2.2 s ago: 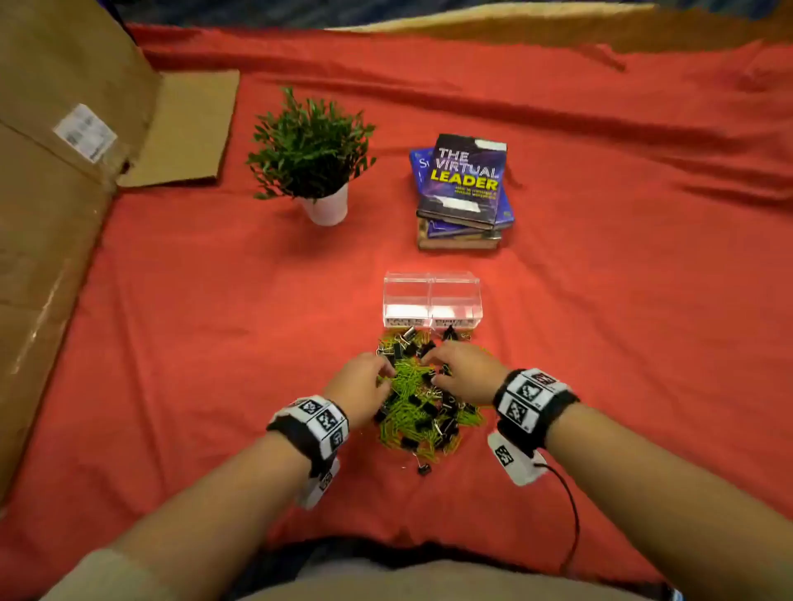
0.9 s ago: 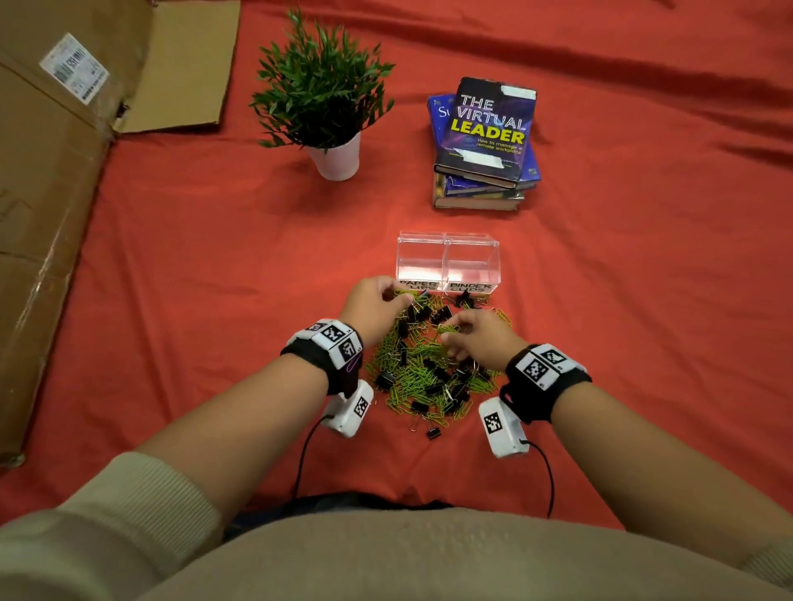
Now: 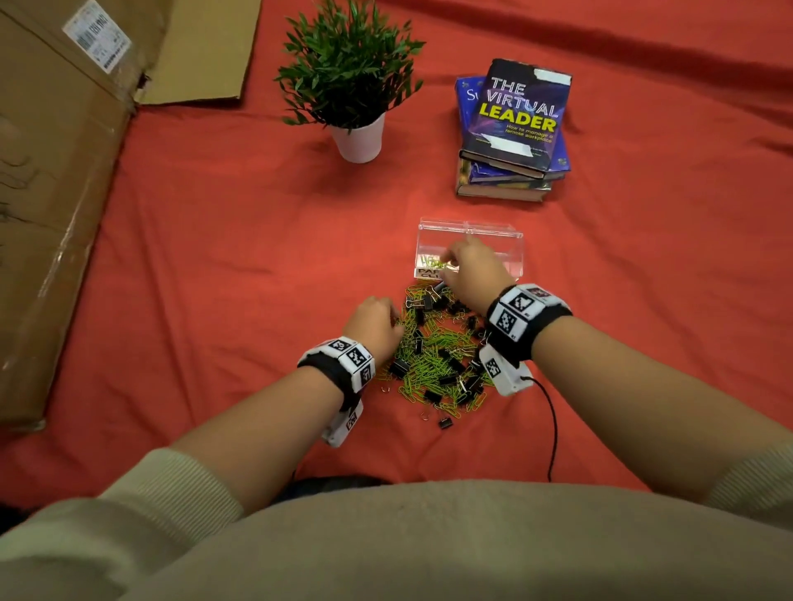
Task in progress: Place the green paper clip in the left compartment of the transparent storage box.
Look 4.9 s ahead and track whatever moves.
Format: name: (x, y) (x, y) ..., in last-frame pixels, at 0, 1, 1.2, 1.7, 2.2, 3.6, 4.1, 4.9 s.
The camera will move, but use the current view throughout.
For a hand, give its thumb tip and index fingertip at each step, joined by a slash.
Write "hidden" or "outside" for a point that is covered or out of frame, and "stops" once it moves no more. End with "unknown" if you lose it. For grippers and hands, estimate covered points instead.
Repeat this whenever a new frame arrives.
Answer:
bunch of green paper clips: hidden (444, 281) (448, 240) hidden hidden hidden hidden hidden
bunch of green paper clips: hidden hidden (408, 316) (440, 255) hidden hidden hidden hidden
left hand: (401, 325)/(396, 318) (401, 328)/(399, 324) (405, 316)/(404, 313) (435, 253)/(436, 249) (400, 327)/(402, 324) (406, 314)/(402, 313) (435, 254)/(430, 249) (398, 351)/(398, 338)
right hand: (443, 269)/(442, 263) (445, 289)/(447, 291) (449, 246)/(457, 252) (450, 318)/(446, 320) (447, 348)/(450, 324) (446, 248)/(444, 247) (439, 358)/(436, 344) (449, 359)/(438, 347)

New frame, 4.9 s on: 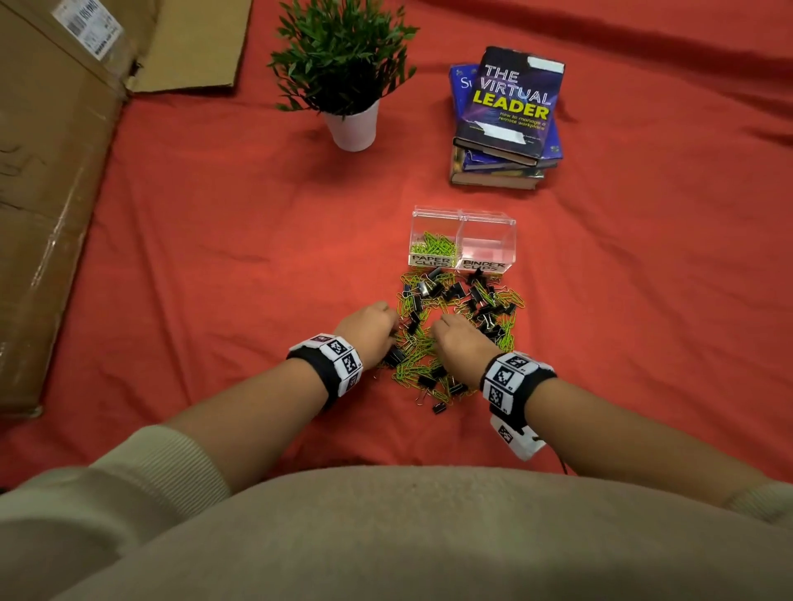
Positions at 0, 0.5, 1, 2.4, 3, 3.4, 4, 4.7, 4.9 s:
bunch of green paper clips: hidden hidden hidden hidden hidden (421, 313) (434, 237) hidden hidden
left hand: (393, 336)/(393, 324) (391, 335)/(390, 327) (407, 273)/(407, 275) (387, 338)/(385, 327) (371, 346)/(379, 342) (378, 333)/(381, 325) (416, 254)/(418, 257) (409, 336)/(420, 332) (408, 353)/(424, 330)
right hand: (443, 344)/(432, 333) (441, 238)/(443, 243) (437, 315)/(436, 314) (429, 341)/(436, 322) (422, 350)/(429, 339) (429, 307)/(435, 315) (444, 236)/(437, 230) (454, 363)/(423, 339) (448, 362)/(430, 336)

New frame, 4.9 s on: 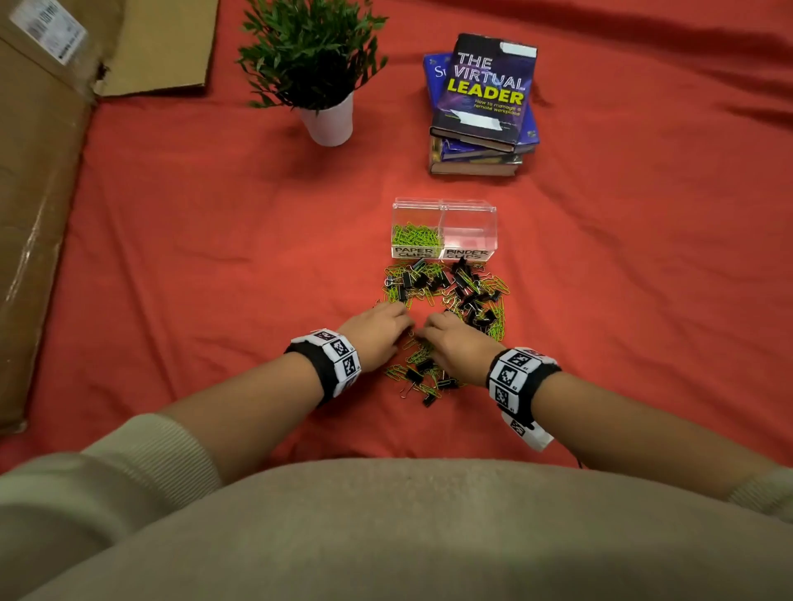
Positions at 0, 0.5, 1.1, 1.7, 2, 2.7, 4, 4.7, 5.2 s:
left hand: (395, 346)/(411, 322) (394, 335)/(393, 330) (377, 333)/(391, 321) (426, 223)/(430, 221) (451, 286)/(453, 264) (427, 345)/(434, 333) (413, 260)/(419, 257) (405, 295)/(411, 295) (391, 333)/(392, 326)
right hand: (436, 352)/(417, 327) (435, 353)/(438, 343) (429, 236)/(430, 235) (511, 307)/(503, 307) (497, 345)/(500, 311) (480, 354)/(477, 331) (449, 232)/(436, 230) (441, 324)/(434, 321) (436, 354)/(431, 348)

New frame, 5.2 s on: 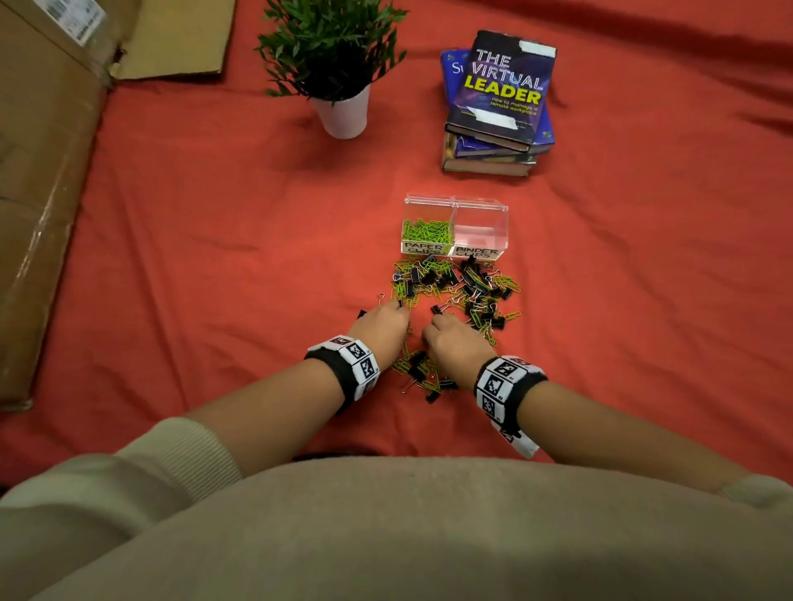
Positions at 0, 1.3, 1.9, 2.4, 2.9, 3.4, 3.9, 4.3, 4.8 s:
left hand: (397, 327)/(398, 321) (369, 356)/(367, 341) (374, 326)/(369, 325) (378, 344)/(365, 331) (368, 340)/(366, 333) (389, 273)/(387, 273) (428, 235)/(432, 220) (384, 336)/(393, 336) (375, 334)/(380, 327)
right hand: (441, 351)/(436, 345) (410, 354)/(407, 341) (395, 371)/(407, 336) (407, 363)/(403, 352) (422, 264)/(422, 270) (442, 224)/(426, 214) (435, 349)/(420, 342) (440, 362)/(425, 353) (435, 365)/(432, 358)

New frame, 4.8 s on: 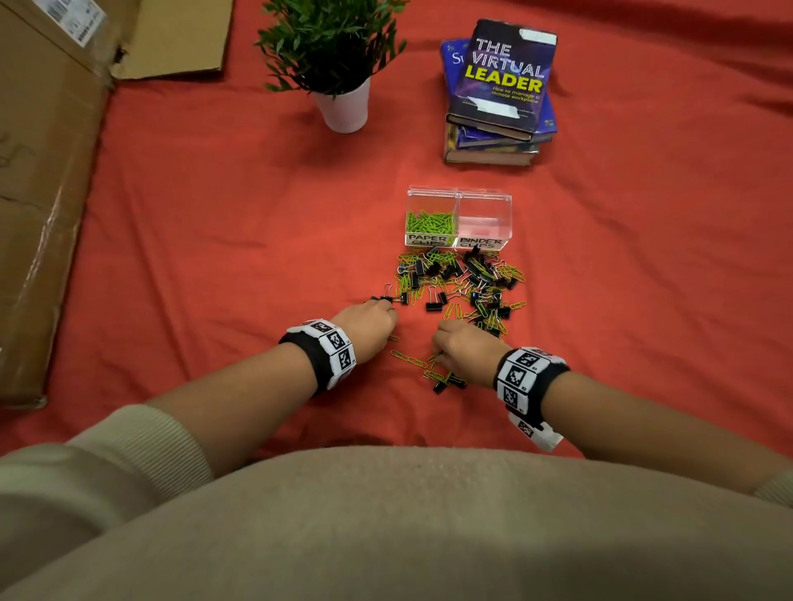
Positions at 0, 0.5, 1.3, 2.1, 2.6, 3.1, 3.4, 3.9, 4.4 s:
bunch of green paper clips: hidden hidden hidden (485, 333) (490, 326) (496, 319) (494, 326) (511, 334) hidden
left hand: (382, 326)/(386, 320) (401, 327)/(415, 321) (402, 349)/(400, 342) (426, 344)/(425, 347) (422, 352)/(422, 350) (435, 345)/(437, 356) (438, 372)/(442, 365) (438, 350)/(434, 346) (437, 323)/(450, 334)
right hand: (441, 355)/(439, 349) (462, 310)/(447, 316) (442, 356)/(448, 341) (471, 321)/(470, 326) (459, 384)/(462, 377) (491, 320)/(493, 323) (492, 328)/(482, 317) (495, 322)/(482, 321) (484, 380)/(479, 377)

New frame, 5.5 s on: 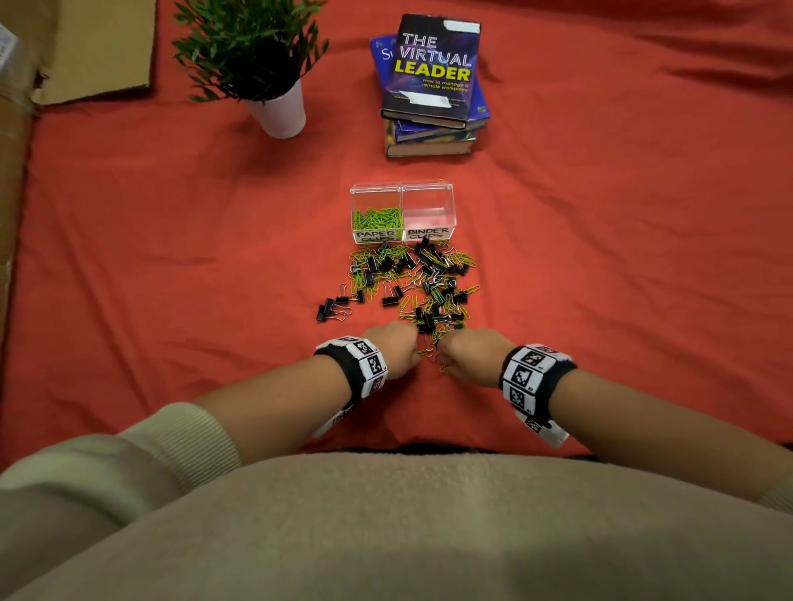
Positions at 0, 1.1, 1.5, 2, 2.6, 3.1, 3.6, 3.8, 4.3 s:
left hand: (416, 352)/(409, 347) (402, 298)/(397, 297) (403, 304)/(396, 299) (362, 289)/(362, 291) (389, 225)/(398, 210) (416, 322)/(417, 304) (414, 313)/(406, 303) (403, 311)/(401, 306) (375, 286)/(390, 289)
right hand: (450, 361)/(448, 357) (468, 303)/(471, 301) (439, 252)/(443, 255) (379, 218)/(361, 223) (464, 304)/(453, 306) (451, 301)/(454, 302) (482, 292)/(478, 284) (482, 286)/(480, 283) (461, 310)/(463, 313)

